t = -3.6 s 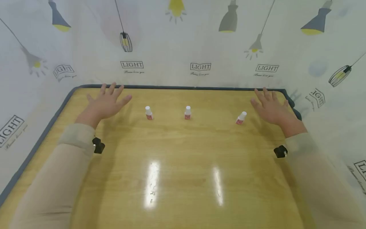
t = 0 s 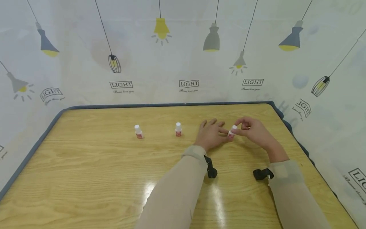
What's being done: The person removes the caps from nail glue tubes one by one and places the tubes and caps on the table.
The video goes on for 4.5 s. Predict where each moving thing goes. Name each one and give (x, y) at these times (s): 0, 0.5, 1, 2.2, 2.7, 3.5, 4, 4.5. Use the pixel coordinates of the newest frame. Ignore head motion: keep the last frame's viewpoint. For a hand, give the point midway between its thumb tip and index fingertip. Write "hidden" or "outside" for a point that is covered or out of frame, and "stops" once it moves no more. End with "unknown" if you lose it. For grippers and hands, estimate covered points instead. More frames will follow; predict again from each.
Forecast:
white nail glue brush cap: (234, 128) (234, 127) (234, 128) (234, 127) (234, 127) (241, 122) (237, 122) (246, 115)
right hand: (231, 127) (230, 127) (231, 127) (231, 126) (232, 125) (239, 120) (235, 120) (244, 112)

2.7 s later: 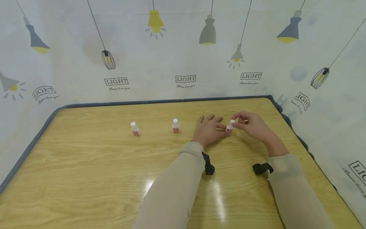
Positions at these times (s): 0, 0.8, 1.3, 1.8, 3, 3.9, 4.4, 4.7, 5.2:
white nail glue brush cap: (232, 122) (239, 117) (235, 118) (244, 110) (245, 123) (236, 130) stops
right hand: (230, 121) (237, 115) (233, 115) (242, 107) (240, 121) (232, 129) (232, 128) (235, 118) (211, 106)

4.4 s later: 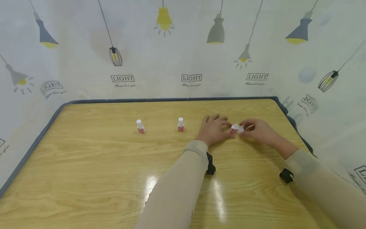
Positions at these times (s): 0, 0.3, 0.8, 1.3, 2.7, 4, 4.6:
left hand: (232, 129) (231, 125) (210, 111) (184, 114) (182, 128) stops
right hand: (237, 128) (240, 119) (217, 106) (188, 107) (179, 122) stops

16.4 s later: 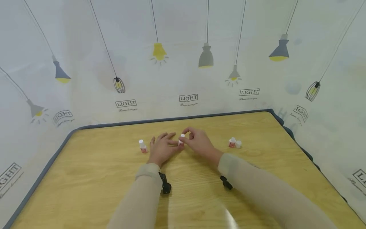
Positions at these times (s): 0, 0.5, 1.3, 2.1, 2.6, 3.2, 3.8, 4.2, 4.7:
white nail glue brush cap: (182, 136) (179, 136) (178, 137) (180, 129) (185, 126) (189, 136) (186, 142) stops
left hand: (183, 143) (183, 142) (182, 142) (181, 144) (182, 144) (182, 144) (181, 143) (181, 144) (173, 131)
right hand: (181, 136) (178, 135) (178, 136) (178, 131) (185, 127) (188, 137) (187, 142) (186, 141) (176, 120)

